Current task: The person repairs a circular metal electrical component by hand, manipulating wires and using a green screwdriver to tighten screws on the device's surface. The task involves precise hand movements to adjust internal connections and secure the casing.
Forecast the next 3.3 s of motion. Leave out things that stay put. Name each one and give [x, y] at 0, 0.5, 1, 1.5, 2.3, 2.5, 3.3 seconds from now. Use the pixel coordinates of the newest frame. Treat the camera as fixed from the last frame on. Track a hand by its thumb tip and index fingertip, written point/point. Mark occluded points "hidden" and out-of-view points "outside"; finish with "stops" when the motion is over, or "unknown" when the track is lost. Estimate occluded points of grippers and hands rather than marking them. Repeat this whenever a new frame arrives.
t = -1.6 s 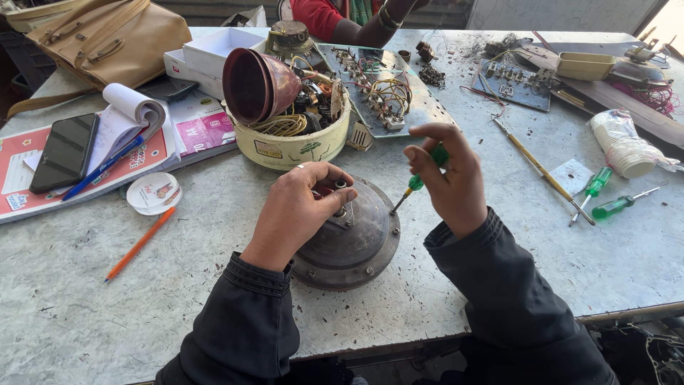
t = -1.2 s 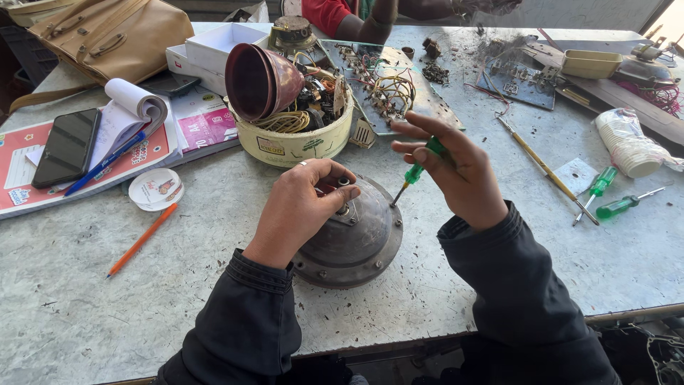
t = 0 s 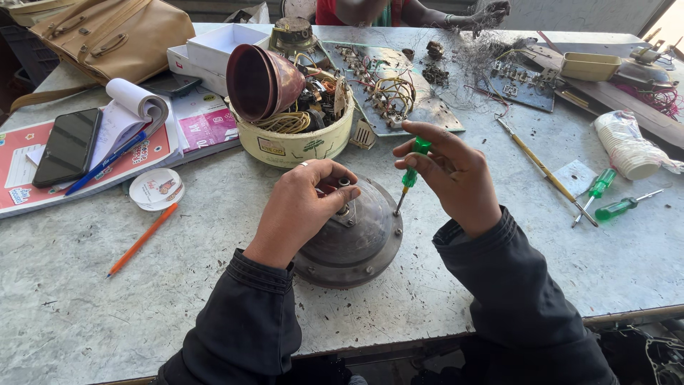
round metal fan motor: [345, 230] [345, 229] [344, 230] [342, 228] [334, 226] [332, 224] [332, 220]
green screwdriver with yellow collar: [411, 174] [422, 171] [426, 160] [432, 156] [419, 170] [420, 172] [423, 183]
left hand: [358, 191]/[352, 180] [356, 191]/[352, 179] [359, 194]/[352, 180] [361, 194]/[357, 180] [352, 189]/[344, 178] [353, 184]/[339, 182] [218, 125]/[245, 117]
right hand: [410, 162]/[406, 126] [421, 151]/[425, 124] [429, 141]/[442, 116] [437, 137]/[451, 112] [436, 143]/[454, 118] [434, 143]/[452, 120] [410, 168]/[413, 141]

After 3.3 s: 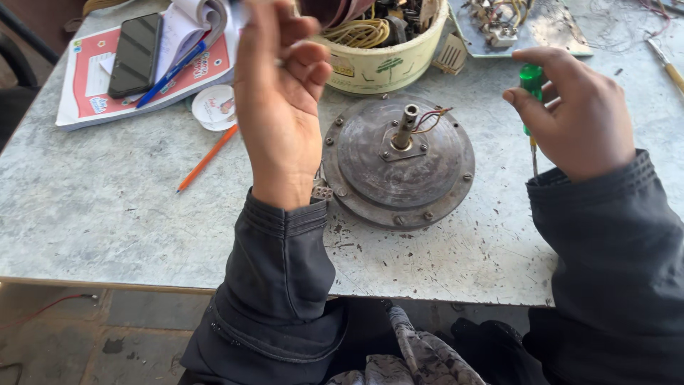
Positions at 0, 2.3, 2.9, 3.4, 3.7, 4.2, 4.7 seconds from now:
green screwdriver with yellow collar: [532, 118] [534, 102] [507, 142] [540, 82] [526, 89] [524, 88] [523, 82]
right hand: [507, 95]/[520, 56] [520, 350]/[499, 314] [502, 145]/[503, 130] [547, 85]/[576, 46] [528, 91]/[574, 38] [514, 95]/[572, 45] [519, 91]/[558, 48]

